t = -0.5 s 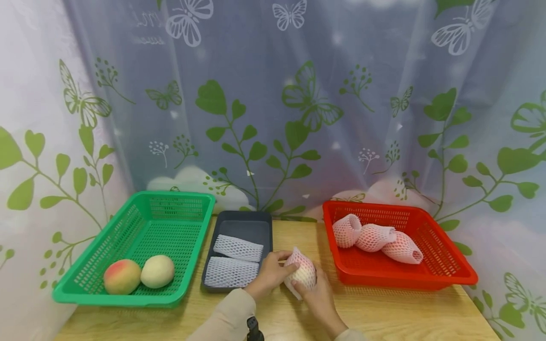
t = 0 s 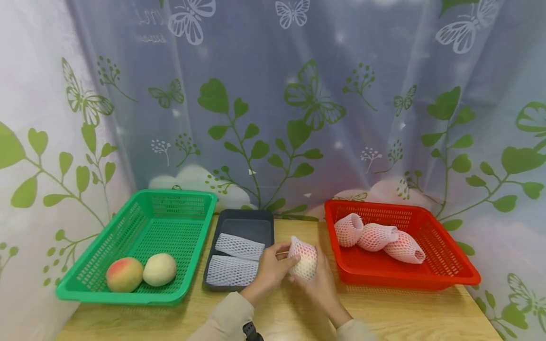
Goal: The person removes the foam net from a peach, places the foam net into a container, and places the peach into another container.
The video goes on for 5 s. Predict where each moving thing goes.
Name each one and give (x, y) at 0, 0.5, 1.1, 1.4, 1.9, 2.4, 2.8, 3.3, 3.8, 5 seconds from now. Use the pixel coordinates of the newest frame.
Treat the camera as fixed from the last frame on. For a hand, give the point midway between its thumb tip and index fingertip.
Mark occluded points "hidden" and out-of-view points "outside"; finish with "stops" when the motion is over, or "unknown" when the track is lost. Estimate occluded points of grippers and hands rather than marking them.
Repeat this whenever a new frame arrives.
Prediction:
pale yellow and pink peach: (304, 261) (307, 260) (304, 265) (304, 266) (303, 267) (296, 267) (289, 265) (286, 266) (280, 262) (254, 247)
white foam net sleeve: (302, 259) (304, 256) (299, 263) (299, 264) (299, 266) (297, 266) (293, 265) (289, 265) (286, 262) (291, 251)
left hand: (295, 247) (291, 243) (279, 247) (279, 255) (281, 255) (278, 258) (270, 258) (276, 260) (274, 257) (252, 242)
right hand: (303, 256) (304, 251) (299, 258) (300, 258) (300, 259) (300, 259) (300, 256) (300, 257) (301, 255) (305, 242)

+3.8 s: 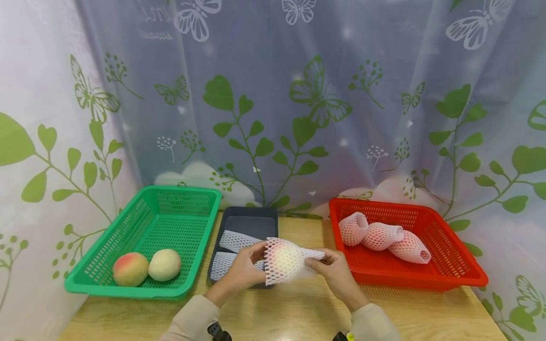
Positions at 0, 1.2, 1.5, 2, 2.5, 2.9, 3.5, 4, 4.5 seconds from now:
pale yellow and pink peach: (284, 260) (257, 245) (238, 237) (200, 229) (179, 228) (177, 232) (181, 239) (184, 250) (183, 250)
white foam net sleeve: (290, 260) (294, 250) (292, 245) (273, 237) (251, 242) (239, 250) (236, 257) stops
left hand: (278, 254) (256, 240) (236, 232) (200, 224) (181, 222) (181, 226) (186, 233) (189, 243) (188, 242)
right hand: (304, 253) (309, 241) (306, 236) (288, 231) (268, 236) (256, 244) (258, 252) (256, 249) (255, 249)

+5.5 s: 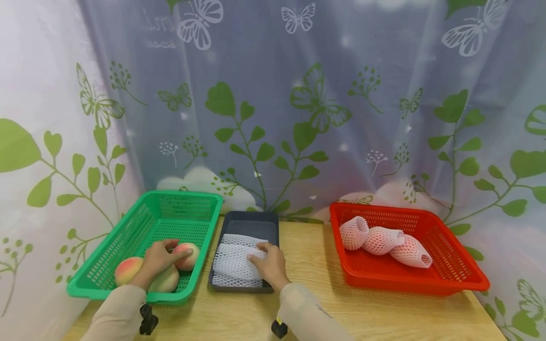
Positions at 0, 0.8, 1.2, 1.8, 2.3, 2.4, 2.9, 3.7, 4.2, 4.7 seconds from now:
left hand: (190, 242) (213, 223) (246, 222) (284, 230) (314, 245) (319, 248) (335, 254) (341, 257) stops
right hand: (254, 246) (280, 226) (308, 220) (348, 221) (381, 228) (386, 230) (400, 238) (399, 238) (401, 241) (401, 244)

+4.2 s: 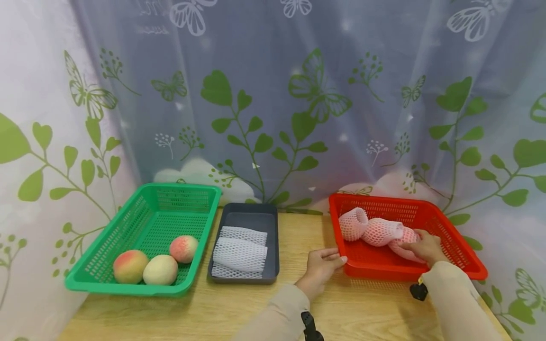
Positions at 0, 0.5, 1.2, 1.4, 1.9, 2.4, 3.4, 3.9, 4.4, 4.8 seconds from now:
red peach wrapped in foam net: (407, 241) (407, 242) (406, 241) (408, 241) (408, 241) (415, 235) (410, 211) (383, 212) (355, 221) (334, 230)
left hand: (340, 250) (340, 250) (340, 250) (340, 250) (340, 249) (340, 250) (340, 250) (336, 244) (325, 229) (316, 226)
right hand: (401, 232) (400, 236) (394, 239) (396, 238) (393, 240) (406, 231) (400, 207) (375, 207) (350, 215) (331, 225)

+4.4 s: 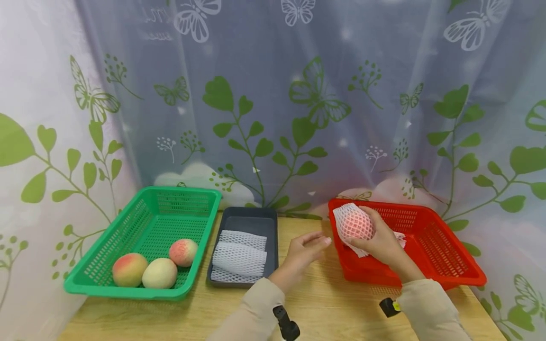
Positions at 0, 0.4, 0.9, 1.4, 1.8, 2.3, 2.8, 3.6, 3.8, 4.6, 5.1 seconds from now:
red peach wrapped in foam net: (355, 224) (334, 234) (316, 241) (304, 249) (303, 253) stops
left hand: (325, 233) (315, 230) (305, 234) (294, 238) (292, 243) (294, 249) (295, 248) (293, 248) (292, 248) (291, 240) (285, 229)
right hand: (350, 219) (331, 229) (313, 237) (309, 240) (309, 243) (309, 249) (309, 250) (311, 248) (312, 247) (310, 240) (321, 227)

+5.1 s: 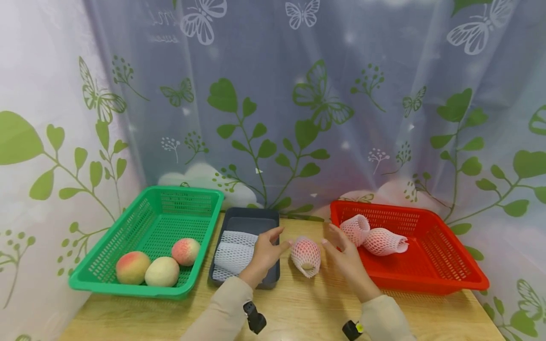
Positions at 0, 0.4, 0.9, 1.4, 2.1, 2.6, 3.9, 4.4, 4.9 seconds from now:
red peach wrapped in foam net: (305, 256) (305, 256) (305, 256) (305, 256) (305, 256) (306, 254) (305, 252) (305, 246) (309, 240)
left hand: (287, 230) (278, 227) (264, 229) (262, 229) (282, 227) (297, 233) (295, 240) (292, 235) (290, 227)
right hand: (322, 229) (339, 229) (352, 235) (351, 235) (323, 232) (305, 243) (305, 245) (304, 240) (308, 234)

